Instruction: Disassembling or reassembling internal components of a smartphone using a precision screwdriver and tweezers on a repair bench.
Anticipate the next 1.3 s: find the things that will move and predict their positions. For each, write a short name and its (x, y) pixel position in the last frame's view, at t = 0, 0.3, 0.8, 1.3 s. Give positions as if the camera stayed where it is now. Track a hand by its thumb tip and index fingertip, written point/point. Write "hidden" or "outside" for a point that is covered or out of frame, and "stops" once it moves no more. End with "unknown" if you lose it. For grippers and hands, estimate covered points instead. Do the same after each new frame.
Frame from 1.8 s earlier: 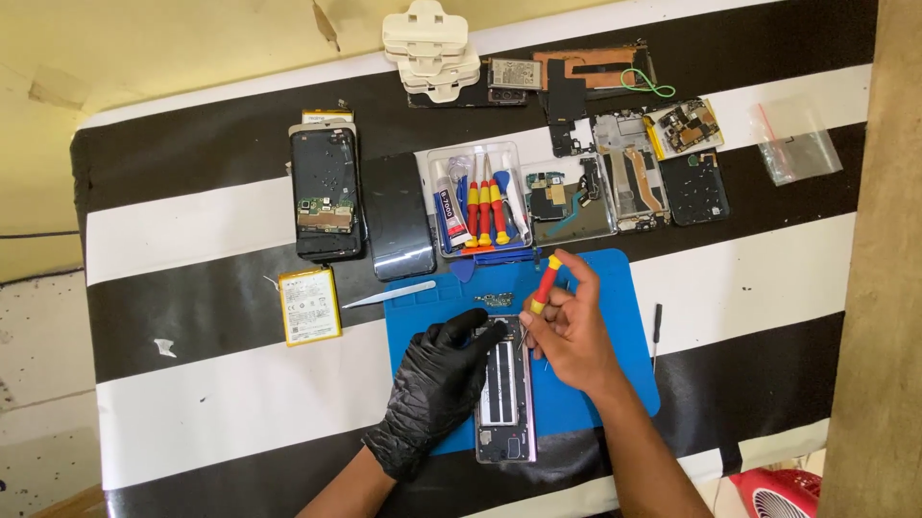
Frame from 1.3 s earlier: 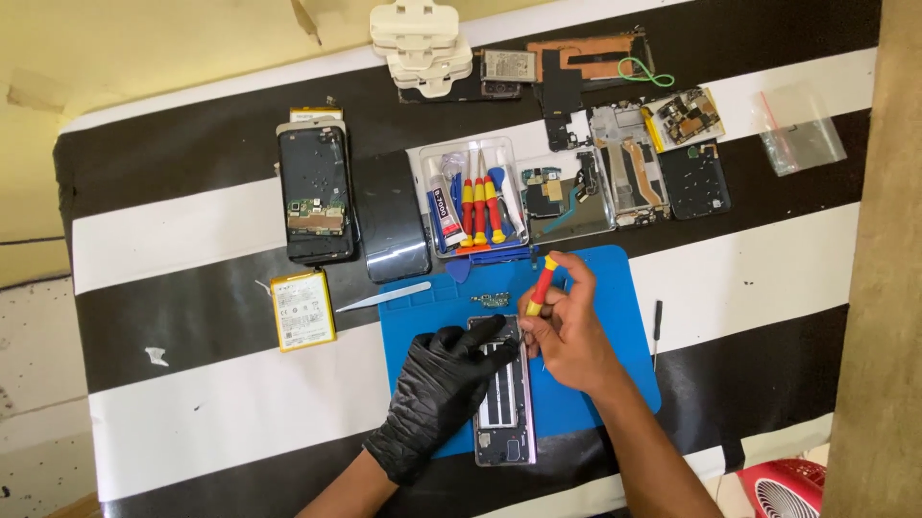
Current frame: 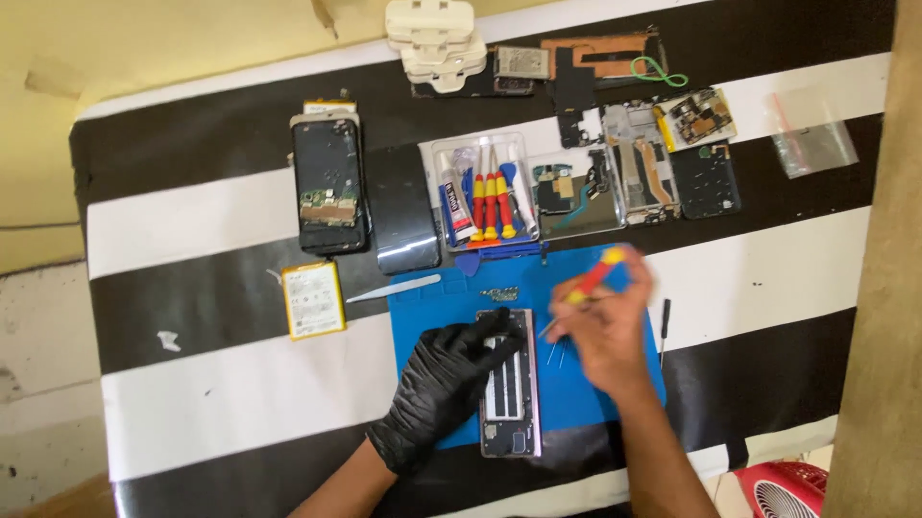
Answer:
red and yellow precision screwdriver: (585, 286) (624, 327) (606, 335) (600, 334)
left hand: (494, 372)/(519, 338) (458, 377)/(473, 336) (474, 377)/(481, 329) (469, 376)/(479, 331)
right hand: (562, 308)/(615, 250) (596, 348)/(650, 290) (581, 352)/(629, 300) (576, 353)/(620, 300)

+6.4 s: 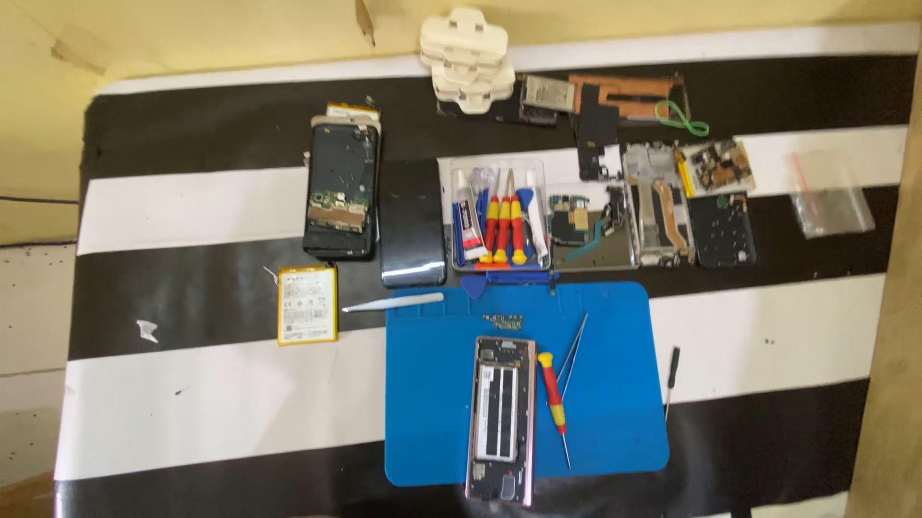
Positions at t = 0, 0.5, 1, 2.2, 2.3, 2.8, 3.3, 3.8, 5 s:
opened smartphone with pink frame: (501, 419) (501, 419) (501, 419) (479, 400) stops
small black screwdriver: (671, 376) (671, 376) (671, 376) (679, 355) (677, 349) (562, 293) (550, 306) (552, 307) (549, 314)

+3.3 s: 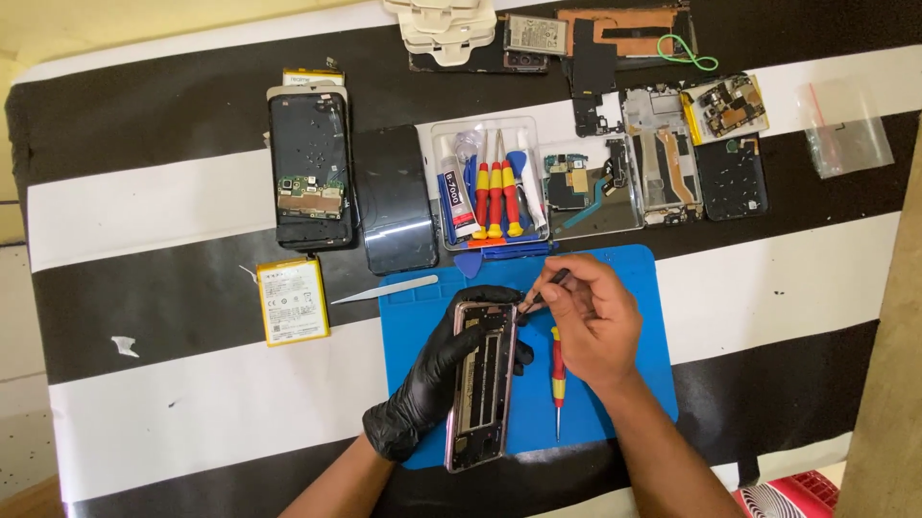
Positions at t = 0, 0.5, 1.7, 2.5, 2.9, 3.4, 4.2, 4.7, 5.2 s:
small black screwdriver: (547, 286) (549, 287) (546, 293) (549, 298) stops
left hand: (489, 328)/(510, 299) (503, 327)/(515, 295) (512, 331)/(520, 287) (512, 333)/(517, 284) (512, 336)/(517, 284) (511, 336)/(516, 280) (508, 334)/(515, 290) (512, 333)/(526, 296) (509, 336)/(519, 297)
right hand: (549, 289)/(552, 265) (553, 281)/(552, 265) (550, 285)/(547, 285) (556, 285)/(552, 290) (558, 288)/(555, 296) (561, 284)/(556, 296) (553, 294)/(551, 307) (564, 287)/(563, 298) (560, 290)/(557, 300)

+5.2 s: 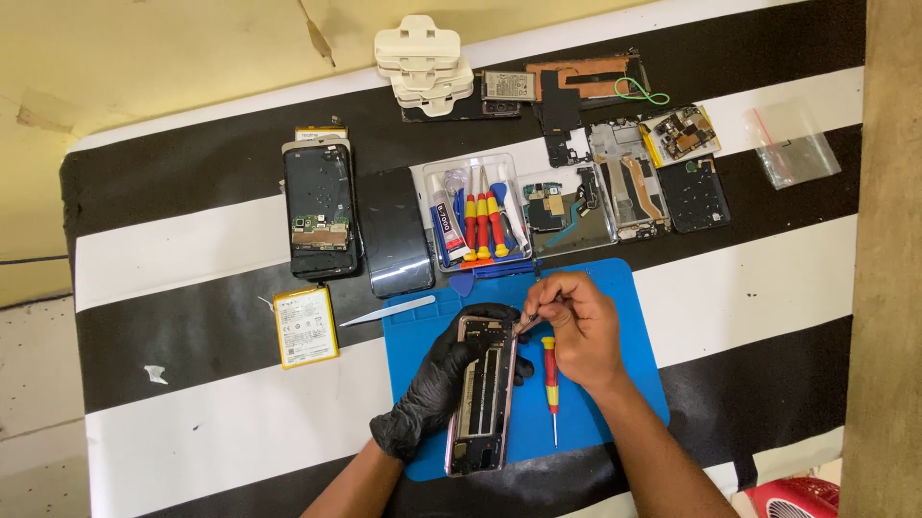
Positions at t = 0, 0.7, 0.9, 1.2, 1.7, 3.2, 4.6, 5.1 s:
small black screwdriver: (539, 314) (540, 316) (539, 322) (540, 317) (538, 318) (526, 340) (522, 349) (517, 348)
left hand: (499, 342)/(508, 309) (500, 342)/(515, 311) (497, 343)/(515, 313) (487, 345)/(511, 315) (481, 345)/(506, 316) (483, 342)/(504, 316) (477, 345)/(503, 314) (487, 334)/(497, 298)
right hand: (541, 298)/(540, 308) (545, 300)/(540, 311) (543, 300)/(538, 313) (547, 299)/(545, 309) (540, 306)/(536, 306) (528, 323)/(521, 331) (520, 337)/(511, 349) (517, 336)/(507, 345)

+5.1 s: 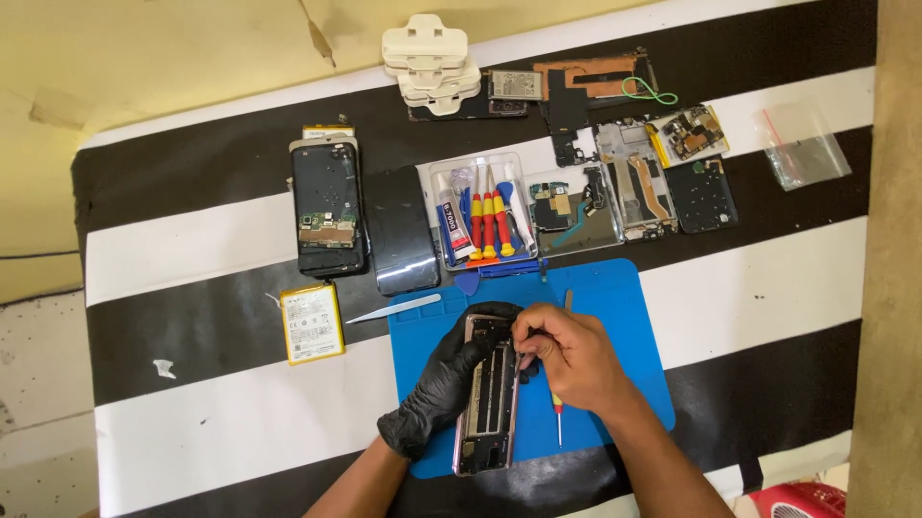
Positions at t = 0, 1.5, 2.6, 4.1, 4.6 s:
small black screwdriver: (524, 347) (536, 338) (544, 315) stops
left hand: (495, 333)/(504, 296) (495, 340)/(514, 315) stops
right hand: (524, 335)/(515, 343) (541, 318)/(533, 323) (547, 302)/(541, 298) (544, 303)/(540, 307) (543, 307)/(535, 313)

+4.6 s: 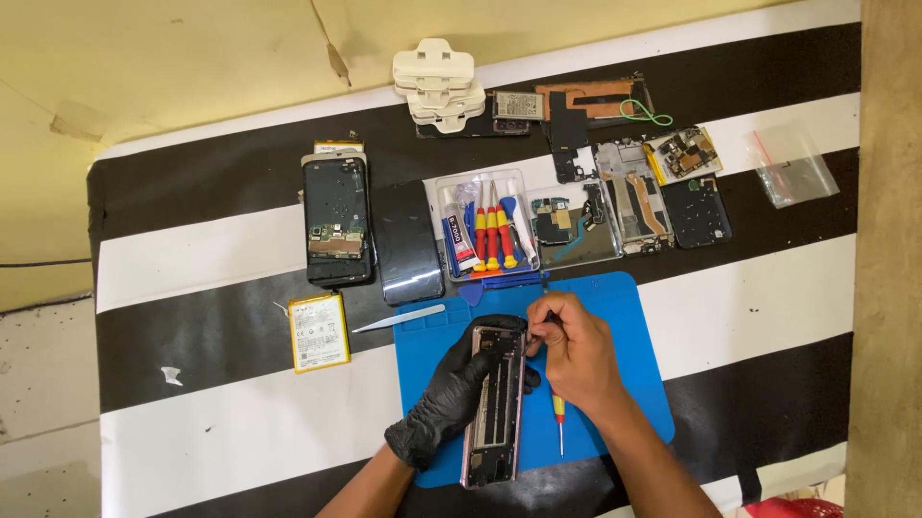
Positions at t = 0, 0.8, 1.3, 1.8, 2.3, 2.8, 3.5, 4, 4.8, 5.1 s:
small black screwdriver: (543, 327) (545, 327) (545, 329) (544, 328) (547, 327) (540, 338) (540, 338) (529, 351) (540, 353) (540, 352)
right hand: (543, 317)/(536, 323) (550, 314)/(544, 317) (547, 316)/(541, 319) (545, 317)/(539, 324) (545, 319)/(541, 326) (537, 326)/(532, 332) (541, 326)/(535, 333) (538, 342)/(525, 349) (541, 342)/(537, 350) (540, 341)/(538, 351)

